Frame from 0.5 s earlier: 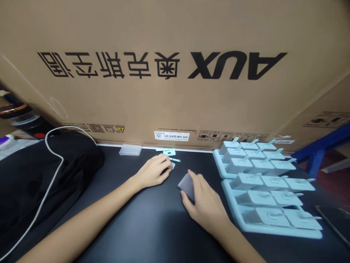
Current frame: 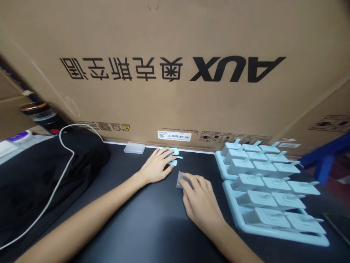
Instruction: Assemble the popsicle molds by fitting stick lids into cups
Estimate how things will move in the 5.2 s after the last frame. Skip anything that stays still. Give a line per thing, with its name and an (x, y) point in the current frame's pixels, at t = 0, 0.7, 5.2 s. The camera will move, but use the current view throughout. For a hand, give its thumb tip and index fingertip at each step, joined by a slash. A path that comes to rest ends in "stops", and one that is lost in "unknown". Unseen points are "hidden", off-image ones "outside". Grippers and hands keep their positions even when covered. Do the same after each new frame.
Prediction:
translucent popsicle cup: (135, 148) (133, 149) (131, 154)
translucent popsicle cup: (184, 181) (160, 182) (143, 155)
translucent popsicle cup: (293, 221) (293, 221) (233, 238)
light blue popsicle stick: (177, 157) (170, 156) (170, 156)
light blue slotted lid: (304, 222) (304, 222) (219, 203)
light blue popsicle stick: (315, 221) (315, 221) (213, 194)
left hand: (173, 166)/(178, 158) (134, 156)/(135, 148) unknown
right hand: (188, 190)/(179, 182) (163, 203)/(159, 194) (221, 245)/(230, 203)

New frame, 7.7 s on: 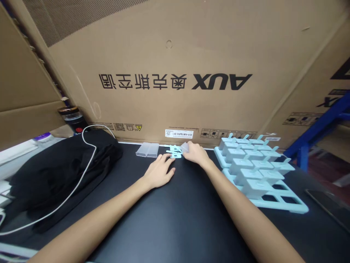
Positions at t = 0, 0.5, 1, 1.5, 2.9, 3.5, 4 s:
translucent popsicle cup: (185, 148) (168, 154) (161, 149) (145, 147) stops
left hand: (175, 169)/(176, 159) (164, 158)/(167, 147) (154, 158)/(159, 152) (141, 153)/(142, 149) (144, 155)/(144, 146) (165, 172)/(165, 173) (154, 156)/(157, 150)
right hand: (186, 152)/(188, 147) (169, 155)/(170, 146) (171, 159)/(171, 147) (170, 175)/(169, 169) (160, 181)/(158, 175) (245, 193)/(269, 198) (244, 191)/(265, 202)

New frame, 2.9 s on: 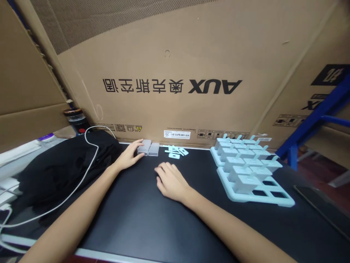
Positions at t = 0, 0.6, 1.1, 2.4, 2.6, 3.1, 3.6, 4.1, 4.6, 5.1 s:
translucent popsicle cup: (243, 186) (245, 186) (246, 185) (184, 151) (182, 151) (182, 147) (181, 147) (155, 145) (153, 147) (153, 147)
light blue slotted lid: (249, 180) (249, 180) (251, 177) (180, 151) (179, 151) (179, 151) hidden hidden hidden hidden
left hand: (143, 154)/(144, 146) (163, 169)/(163, 171) (153, 155)/(156, 149) (145, 153)/(147, 143) stops
right hand: (159, 178)/(156, 172) (236, 188)/(258, 192) (235, 186)/(254, 195) (179, 151)/(187, 149) (177, 152)/(186, 149) (177, 149)/(184, 144) (176, 149)/(183, 143) (162, 145)/(154, 141) (159, 146)/(156, 145) (153, 149)/(154, 147)

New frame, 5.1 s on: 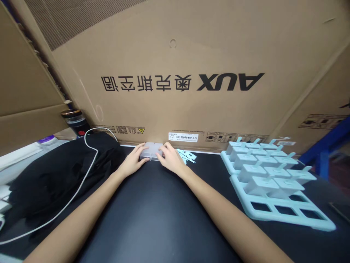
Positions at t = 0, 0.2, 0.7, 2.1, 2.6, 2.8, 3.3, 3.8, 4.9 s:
translucent popsicle cup: (281, 191) (281, 191) (281, 191) (286, 192) (303, 189) (319, 196) (198, 194) (203, 193) (205, 191)
light blue slotted lid: (288, 184) (288, 184) (288, 184) (290, 185) (318, 181) outside (192, 179) (193, 182) (190, 182)
light blue popsicle stick: (294, 179) (294, 179) (294, 179) (294, 180) (331, 181) outside (188, 174) (187, 181) (183, 164)
left hand: (148, 158)/(149, 148) (149, 158)/(148, 146) (148, 159)/(144, 142) (178, 188)/(181, 191) (178, 186)/(182, 190) (179, 185)/(182, 189) (178, 185)/(184, 170) (181, 182)/(185, 181) (181, 186)/(187, 179)
right hand: (157, 153)/(158, 151) (157, 154)/(159, 152) (165, 150)/(166, 145) (272, 193)/(294, 205) (287, 188)/(310, 202) (301, 195)/(315, 188) (200, 198)/(195, 186) (198, 196)/(196, 178) (199, 194)/(199, 179)

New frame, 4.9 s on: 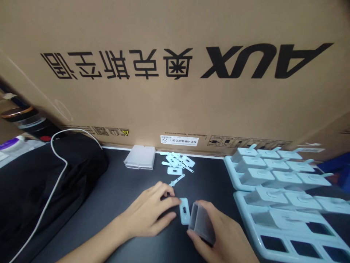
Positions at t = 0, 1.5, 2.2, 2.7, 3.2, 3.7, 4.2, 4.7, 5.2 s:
translucent popsicle cup: (203, 224) (198, 235) (197, 238) (196, 240) (194, 242) (194, 247) (189, 241) (143, 157) (134, 156)
light blue slotted lid: (184, 211) (186, 188) (186, 185) (187, 183) (187, 180) (185, 179) (183, 178) stops
light blue popsicle stick: (177, 180) (184, 175) (183, 173) hidden hidden hidden hidden hidden hidden
left hand: (173, 214)/(181, 202) (190, 186)/(186, 164) (191, 179)/(189, 164) (192, 177)/(190, 161) (189, 172)/(186, 161) (186, 170)/(184, 159) outside/(190, 230) (135, 174)/(133, 162) (131, 168)/(132, 157)
right hand: (196, 227)/(196, 207) (196, 240)/(191, 212) (195, 243)/(189, 214) (194, 244)/(187, 218) (192, 246)/(186, 220) (191, 253)/(185, 223) (189, 251)/(186, 234) (202, 237)/(197, 218) (200, 250)/(192, 240)

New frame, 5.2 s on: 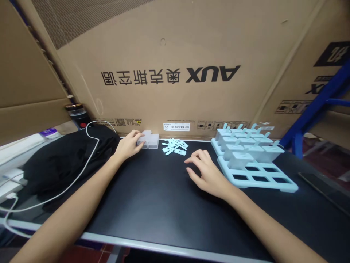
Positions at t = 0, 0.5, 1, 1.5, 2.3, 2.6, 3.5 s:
translucent popsicle cup: (238, 162) (238, 162) (240, 162) (247, 157) (188, 139) (184, 138) (148, 137)
light blue slotted lid: (243, 156) (243, 156) (242, 155) (252, 150) (185, 140) hidden hidden
light blue popsicle stick: (246, 150) (245, 150) (245, 149) (256, 145) hidden hidden hidden
left hand: (144, 141)/(144, 135) (151, 143)/(152, 139) (164, 153)/(163, 154) (162, 156)/(162, 155) (161, 156)/(160, 154) (161, 156)/(160, 154) (152, 146)/(145, 129)
right hand: (190, 168)/(185, 165) (243, 150)/(260, 141) (227, 158)/(242, 160) (234, 155)/(252, 159) (184, 145)/(189, 134) (180, 145)/(185, 134) unknown

